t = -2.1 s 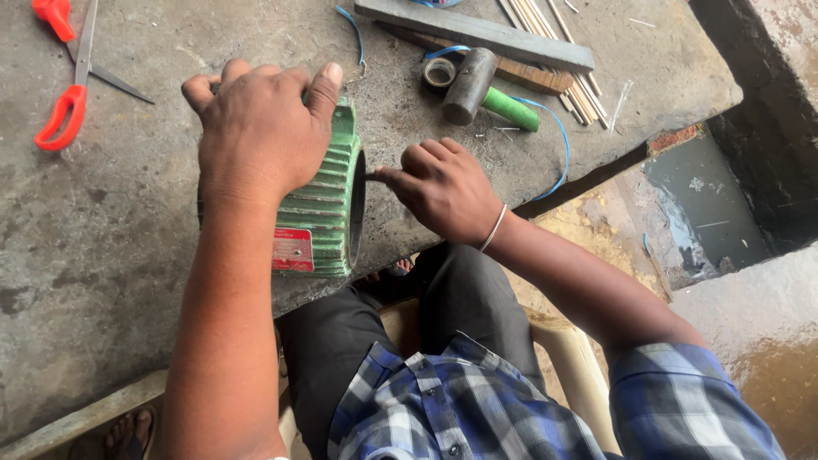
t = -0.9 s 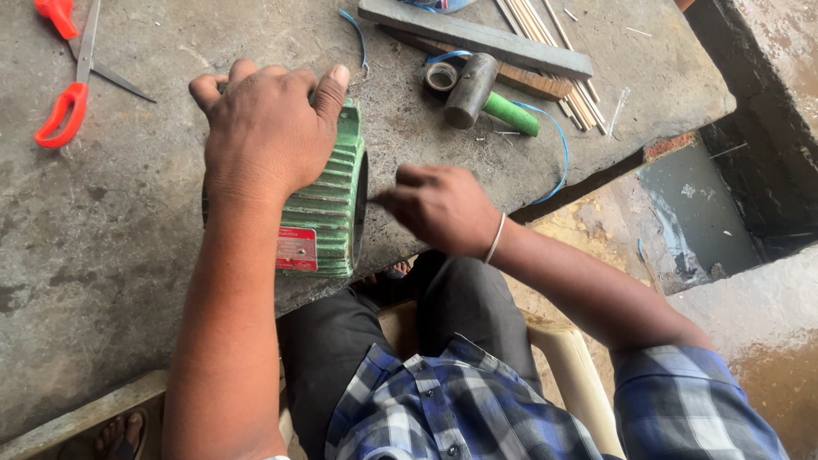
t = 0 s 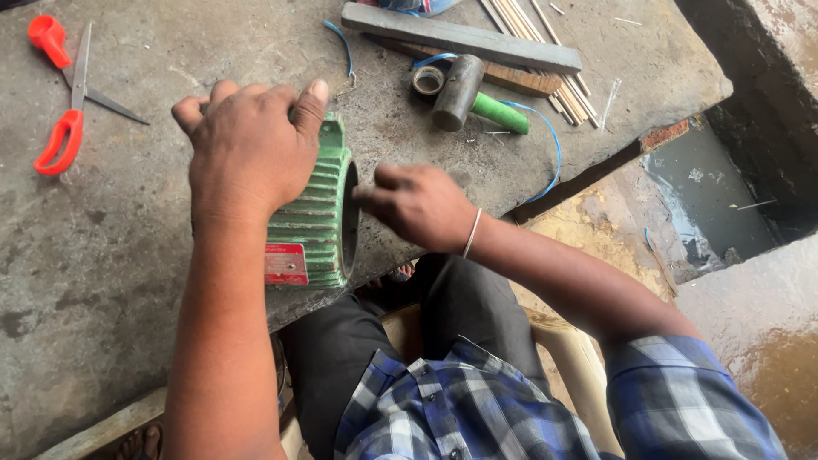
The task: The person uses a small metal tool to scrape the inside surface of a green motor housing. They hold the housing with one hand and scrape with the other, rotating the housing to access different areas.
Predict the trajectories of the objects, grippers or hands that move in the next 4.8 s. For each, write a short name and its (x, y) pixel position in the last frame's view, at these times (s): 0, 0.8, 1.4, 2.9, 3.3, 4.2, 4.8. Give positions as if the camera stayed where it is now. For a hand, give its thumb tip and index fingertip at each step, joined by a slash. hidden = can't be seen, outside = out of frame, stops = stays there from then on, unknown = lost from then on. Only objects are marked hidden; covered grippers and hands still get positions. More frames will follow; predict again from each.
green finned motor housing: (286, 215) (286, 216) (287, 214) (290, 214) (290, 217) (274, 235) (286, 215)
small metal scraper blade: (357, 197) (380, 206) (409, 211) (412, 223) (409, 220) (422, 205) (365, 211)
left hand: (322, 84)/(295, 122) (323, 85)/(295, 123) (326, 82)/(297, 117) (326, 86)/(300, 122) (324, 86)/(300, 100) (322, 88)/(318, 54) (361, 98)/(331, 107)
right hand: (367, 224)/(356, 210) (393, 220)/(389, 197) (426, 232)/(411, 220) (419, 243)/(406, 227) (426, 225)/(413, 203) (445, 206)/(435, 197) (376, 216)/(377, 212)

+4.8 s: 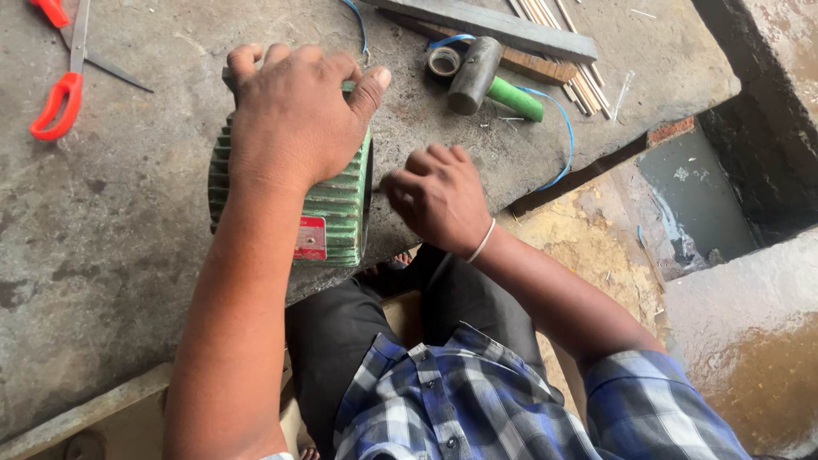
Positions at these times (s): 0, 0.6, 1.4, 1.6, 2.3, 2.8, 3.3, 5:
small metal scraper blade: (378, 190) (375, 212) (369, 214) (369, 218) (365, 222) (365, 211) (367, 217) hidden
right hand: (389, 196)/(390, 191) (386, 213)/(389, 207) (384, 207)/(385, 198) (381, 211)/(384, 202) (369, 225)/(374, 215) (380, 215)/(372, 193) (386, 230)/(374, 218) unknown

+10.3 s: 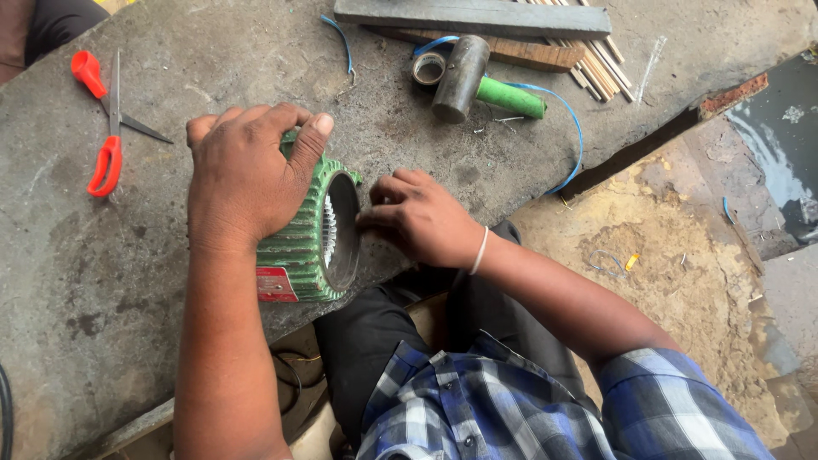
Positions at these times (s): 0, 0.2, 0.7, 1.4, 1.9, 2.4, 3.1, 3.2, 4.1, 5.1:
green finned motor housing: (280, 235) (280, 236) (277, 234) (280, 233) (280, 233) (279, 232) (280, 234) (281, 233) (276, 212) (283, 260)
small metal scraper blade: (358, 231) (349, 255) (356, 223) (349, 268) (351, 254) (352, 247) (353, 253) (353, 236) (405, 197) (545, 188)
left hand: (329, 119)/(305, 124) (329, 121)/(305, 125) (333, 118)/(308, 130) (333, 117)/(308, 127) (334, 118)/(308, 128) (334, 118)/(308, 125) (334, 116)/(307, 132) (334, 118)/(307, 134) (317, 46)/(291, 92) (322, 154)/(301, 185)
right hand: (371, 242)/(359, 226) (365, 268)/(351, 251) (376, 238)/(354, 220) (366, 277)/(355, 260) (366, 270)/(354, 253) (367, 260)/(356, 243) (366, 264)/(357, 253) (373, 247)/(358, 231) (420, 211)/(415, 190) (549, 201)/(550, 187)

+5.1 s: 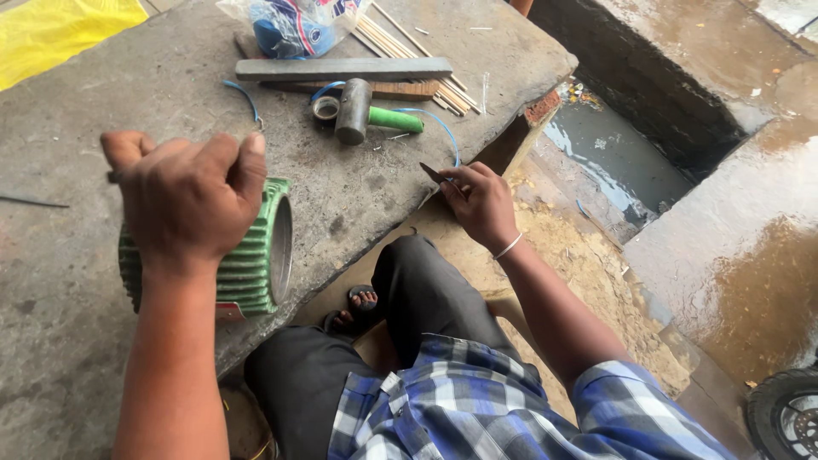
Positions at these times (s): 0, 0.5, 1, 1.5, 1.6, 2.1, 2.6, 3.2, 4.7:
green finned motor housing: (220, 253) (225, 234) (225, 238) (228, 252) (228, 251) (216, 236) (201, 239) (206, 240) (203, 245)
small metal scraper blade: (433, 174) (445, 176) (450, 174) (461, 189) (467, 193) (474, 191) (451, 204) (319, 219) (285, 262)
left hand: (247, 147)/(228, 184) (236, 129)/(221, 158) (227, 137)/(219, 165) (190, 204)/(189, 221) (204, 185)/(198, 220) (200, 212)/(183, 246) (180, 191)/(187, 233) (211, 148)/(170, 134) (213, 188)/(180, 188)
right hand: (439, 183)/(437, 172) (455, 189)/(446, 179) (453, 168)/(447, 159) (462, 184)/(459, 176) (472, 188)/(467, 180) (474, 184)/(467, 171) (457, 203)/(456, 192) (330, 219)/(328, 210) (300, 259)/(293, 250)

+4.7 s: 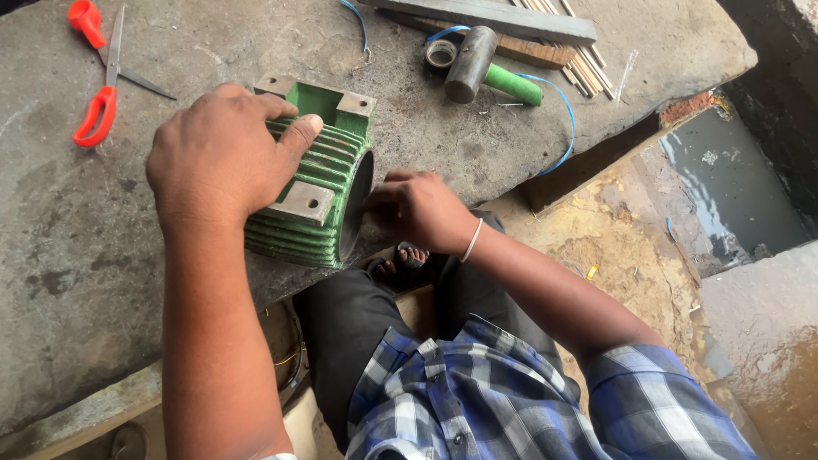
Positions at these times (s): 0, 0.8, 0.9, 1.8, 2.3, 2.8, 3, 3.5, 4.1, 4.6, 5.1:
small metal scraper blade: (360, 213) (358, 226) (368, 206) (357, 219) (359, 212) (374, 204) (380, 203) (377, 203) (347, 203) (343, 196) (340, 192)
left hand: (314, 124)/(282, 115) (307, 143)/(277, 128) (307, 141)/(277, 126) (307, 144)/(273, 130) (306, 144)/(275, 128) (298, 143)/(270, 129) (288, 142)/(262, 131) (284, 136)/(260, 122) (304, 111)/(277, 95) stops
right hand: (375, 214)/(371, 203) (373, 232)/(364, 213) (380, 221)/(372, 201) (372, 232)/(357, 214) (373, 229)/(362, 212) (393, 221)/(378, 196) (398, 207)/(402, 193) (386, 213)/(379, 196) (370, 225)/(353, 200) (367, 217)/(344, 188) (365, 213)/(341, 184)

